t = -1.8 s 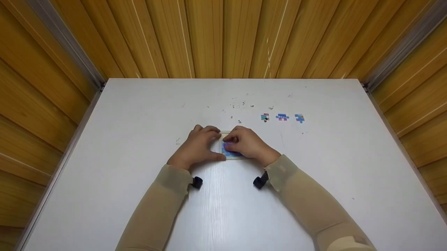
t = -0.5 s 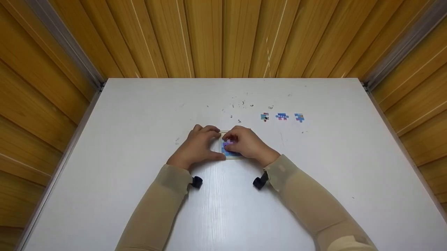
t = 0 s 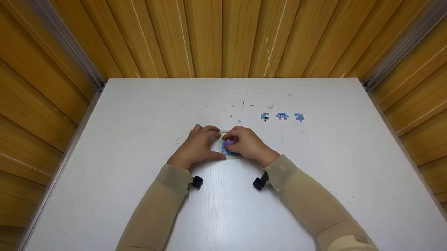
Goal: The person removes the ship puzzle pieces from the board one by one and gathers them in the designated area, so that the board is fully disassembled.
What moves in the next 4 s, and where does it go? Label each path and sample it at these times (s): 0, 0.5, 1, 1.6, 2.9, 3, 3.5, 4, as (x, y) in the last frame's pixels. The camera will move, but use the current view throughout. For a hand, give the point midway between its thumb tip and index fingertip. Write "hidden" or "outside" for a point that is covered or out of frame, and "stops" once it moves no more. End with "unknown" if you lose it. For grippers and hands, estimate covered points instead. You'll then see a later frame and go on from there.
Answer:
blue and purple H-shaped puzzle piece: (228, 144) (229, 141) (234, 137) (262, 122) (267, 130) stops
right hand: (227, 145) (230, 143) (238, 139) (266, 128) (271, 133) stops

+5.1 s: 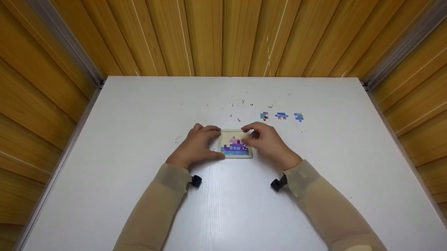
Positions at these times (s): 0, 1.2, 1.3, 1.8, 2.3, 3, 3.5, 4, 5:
right hand: (245, 138) (238, 143) (238, 144) (238, 144) (238, 144) (238, 144) (239, 145) (240, 149) (244, 144)

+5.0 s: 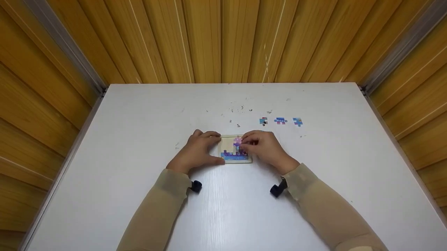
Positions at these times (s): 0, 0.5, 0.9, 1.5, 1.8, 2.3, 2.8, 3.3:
pink and purple cross-shaped puzzle piece: (237, 142) (251, 136) (263, 131) (277, 131) (282, 133) stops
right hand: (244, 149) (257, 142) (270, 136) (284, 136) (288, 138) (290, 140) (291, 140) (284, 133)

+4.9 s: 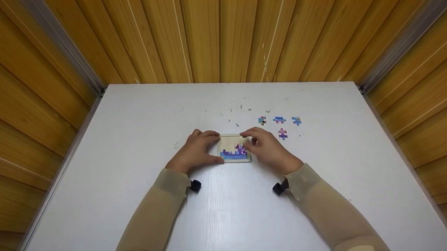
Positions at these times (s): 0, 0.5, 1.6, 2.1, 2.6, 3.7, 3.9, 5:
purple puzzle piece with lifebuoy detail: (241, 148) (241, 148) (241, 148) (241, 148) (241, 148) (242, 146) (243, 145) (277, 123)
right hand: (245, 143) (241, 150) (241, 151) (241, 150) (242, 149) (243, 148) (244, 147) (282, 127)

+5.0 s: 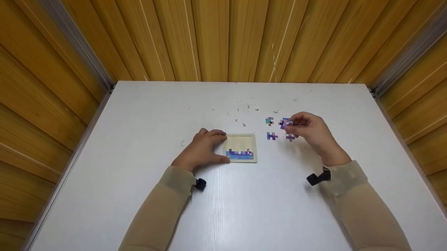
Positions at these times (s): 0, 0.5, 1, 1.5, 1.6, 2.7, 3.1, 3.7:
purple puzzle piece with lifebuoy detail: (285, 124) (295, 130) (301, 134) (306, 135) (306, 135) (306, 136) (306, 136) hidden
right hand: (290, 128) (302, 130) (306, 135) (311, 135) (311, 136) (312, 134) (306, 126) (282, 118)

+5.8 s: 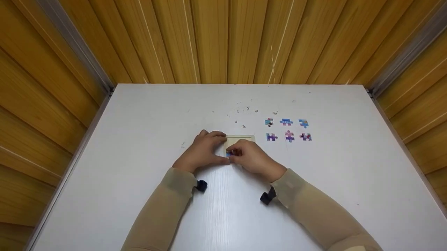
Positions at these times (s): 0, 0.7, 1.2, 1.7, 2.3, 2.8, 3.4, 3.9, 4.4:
blue sea corner puzzle piece with purple tab: (230, 155) (231, 155) (231, 155) (231, 155) (231, 155) (234, 154) (248, 144) (262, 144) (271, 144)
right hand: (232, 157) (234, 157) (234, 157) (234, 158) (234, 157) (236, 158) (253, 151) (268, 151) (277, 151)

